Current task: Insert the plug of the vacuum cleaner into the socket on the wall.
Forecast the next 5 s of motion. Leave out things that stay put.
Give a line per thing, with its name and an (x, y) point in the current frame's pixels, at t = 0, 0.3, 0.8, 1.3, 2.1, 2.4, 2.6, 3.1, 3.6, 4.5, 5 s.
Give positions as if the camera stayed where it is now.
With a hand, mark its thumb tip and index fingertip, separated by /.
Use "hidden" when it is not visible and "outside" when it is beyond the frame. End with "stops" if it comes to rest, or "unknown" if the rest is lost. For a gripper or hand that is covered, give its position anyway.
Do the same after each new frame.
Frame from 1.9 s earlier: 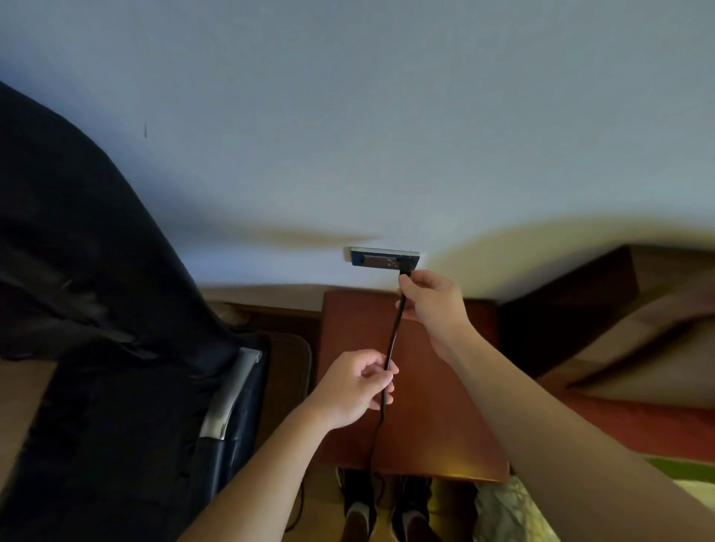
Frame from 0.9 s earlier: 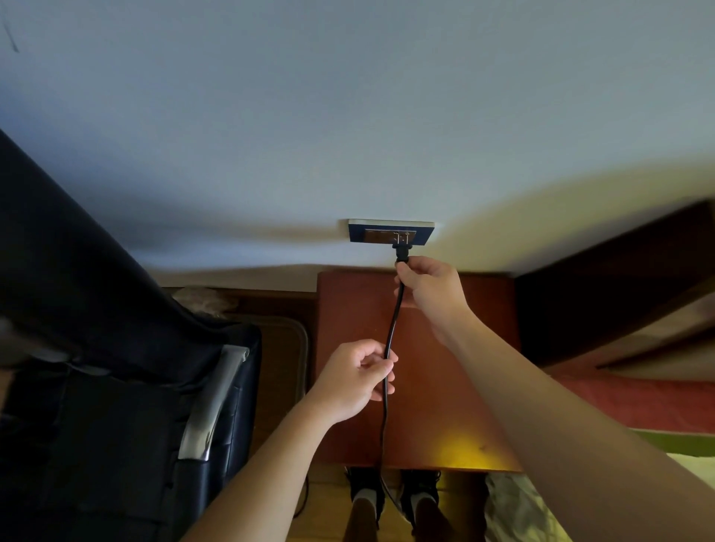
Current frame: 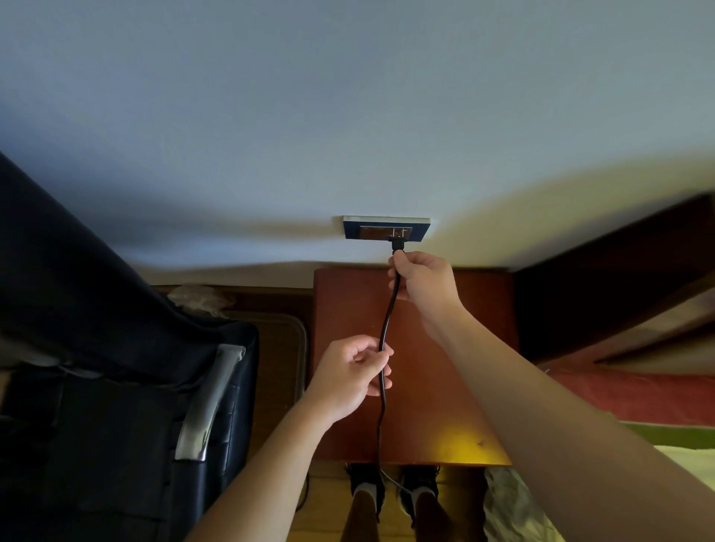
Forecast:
left hand: (383, 353)/(391, 356) (380, 347)/(389, 349) (378, 340)/(390, 342) (385, 343)/(396, 342) (386, 347)/(395, 343) (386, 352)/(395, 336) (387, 358)/(394, 333) (400, 379)/(391, 334) (410, 427)/(384, 374) outside unknown
right hand: (396, 255)/(388, 266) (398, 253)/(387, 264) (400, 246)/(392, 264) (400, 247)/(390, 257) (400, 252)/(393, 268) (411, 259)/(405, 252) (421, 278)/(420, 258) (452, 322)/(452, 293) (516, 400)/(505, 354) unknown

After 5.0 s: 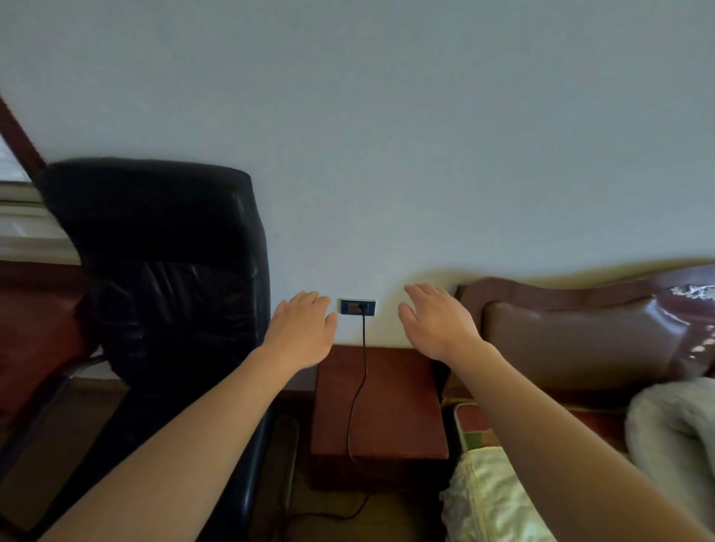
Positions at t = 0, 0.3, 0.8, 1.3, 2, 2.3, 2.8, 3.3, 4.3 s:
left hand: (329, 311)/(324, 305) (333, 305)/(326, 299) (353, 328)/(337, 318) (194, 463)/(171, 415) unknown
right hand: (404, 302)/(409, 295) (417, 296)/(421, 291) (453, 311)/(449, 305) (339, 393)/(329, 360) unknown

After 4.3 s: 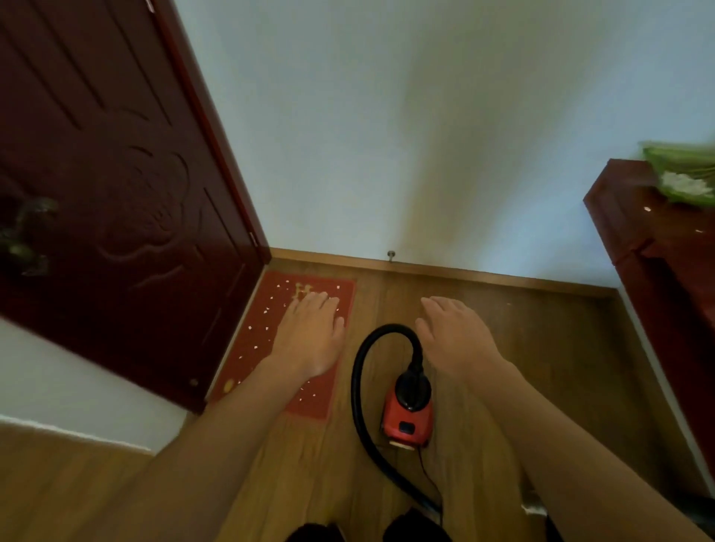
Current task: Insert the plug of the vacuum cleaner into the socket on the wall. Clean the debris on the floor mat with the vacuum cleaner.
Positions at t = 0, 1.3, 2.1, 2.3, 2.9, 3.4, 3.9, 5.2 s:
black ribbed vacuum hose with nozzle: (356, 386) (356, 386) (356, 386) (363, 374) (371, 351) (382, 339) (399, 336) (400, 349)
left hand: (340, 313)/(334, 292) (349, 397)/(347, 388) (359, 405)/(350, 402) (361, 402)/(355, 401) (356, 387)/(349, 384) (353, 367)/(349, 360) (352, 364)/(347, 355) (338, 380)/(334, 374)
right hand: (419, 316)/(423, 295) (380, 393)/(382, 387) (374, 405)/(378, 400) (374, 405)/(377, 399) (365, 385)/(369, 376) (356, 357)/(357, 342) (353, 358)/(351, 347) (332, 375)/(336, 361)

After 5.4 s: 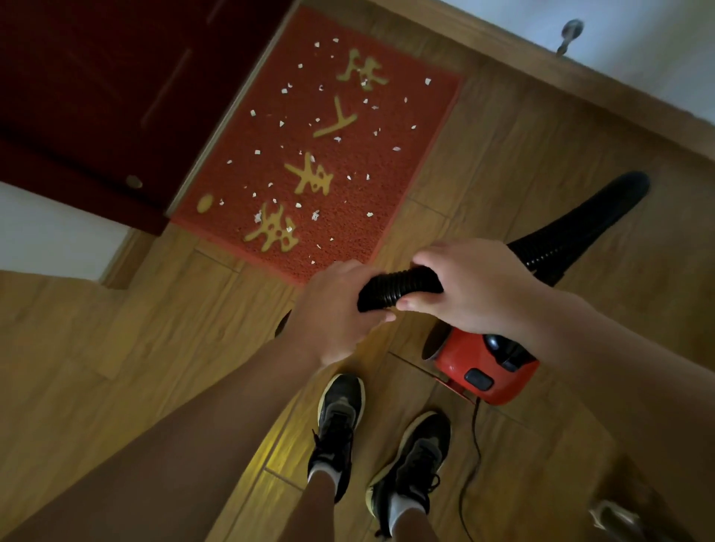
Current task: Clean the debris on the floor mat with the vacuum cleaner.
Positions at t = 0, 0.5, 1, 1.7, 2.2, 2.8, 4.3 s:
black ribbed vacuum hose with nozzle: (534, 250) (551, 298) (578, 331) (578, 361) (571, 399) (631, 431) (604, 420)
left hand: (396, 309)/(389, 279) (341, 275)/(325, 249) (354, 259)/(339, 269) (403, 263)/(371, 243) (385, 253)/(367, 249) (429, 303)/(418, 292) (457, 355)/(445, 333)
right hand: (394, 295)/(424, 277) (399, 308)/(431, 292) (433, 352)/(456, 334) (402, 327)/(423, 283) (411, 364)/(415, 343) (458, 426)/(462, 401) (479, 381)/(494, 385)

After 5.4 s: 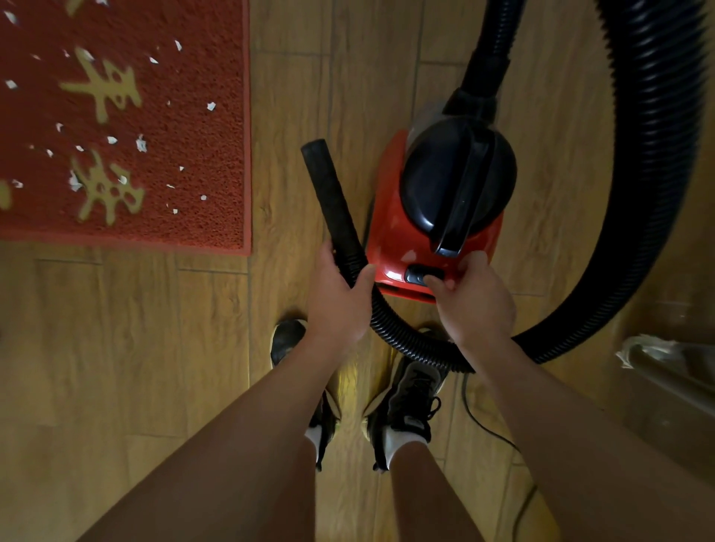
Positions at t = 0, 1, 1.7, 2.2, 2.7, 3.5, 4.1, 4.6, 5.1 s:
black ribbed vacuum hose with nozzle: (620, 263) (599, 327) (421, 361) (378, 323) (385, 293) (381, 244) (382, 192) (373, 178) (325, 198)
left hand: (372, 262)/(354, 239) (271, 253)/(257, 240) (141, 250)/(140, 227) (140, 241)/(146, 233) (157, 232)/(163, 223) (174, 221)/(182, 221) (171, 208)/(181, 212) (170, 214)/(177, 208) (141, 224)/(149, 224)
right hand: (429, 274)/(457, 272) (296, 383)/(297, 322) (162, 359)/(183, 301) (135, 339)/(149, 282) (153, 311)/(165, 277) (154, 274)/(164, 272) (144, 247)/(153, 247) (126, 243)/(147, 220) (91, 257)/(122, 233)

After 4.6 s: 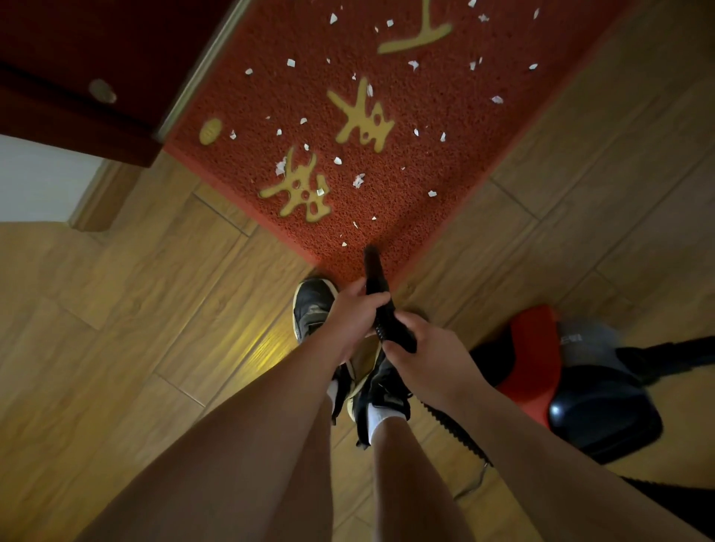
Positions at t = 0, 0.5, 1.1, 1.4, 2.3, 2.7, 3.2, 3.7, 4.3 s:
black ribbed vacuum hose with nozzle: (665, 501) (640, 503) (622, 488) (619, 481) (639, 478) (644, 482) (648, 471) (619, 462) (455, 366)
left hand: (388, 293)/(384, 280) (364, 289)/(351, 273) (354, 277)/(342, 262) (354, 274)/(348, 261) (376, 259)/(354, 245) (389, 261)/(365, 243) (392, 258)/(371, 240) (377, 251)/(368, 238) (387, 222)/(374, 212)
right hand: (385, 335)/(388, 306) (355, 330)/(366, 304) (344, 314)/(349, 290) (342, 307)/(348, 285) (365, 299)/(372, 277) (377, 299)/(381, 278) (380, 293)/(382, 272) (362, 286)/(364, 261) (375, 254)/(380, 233)

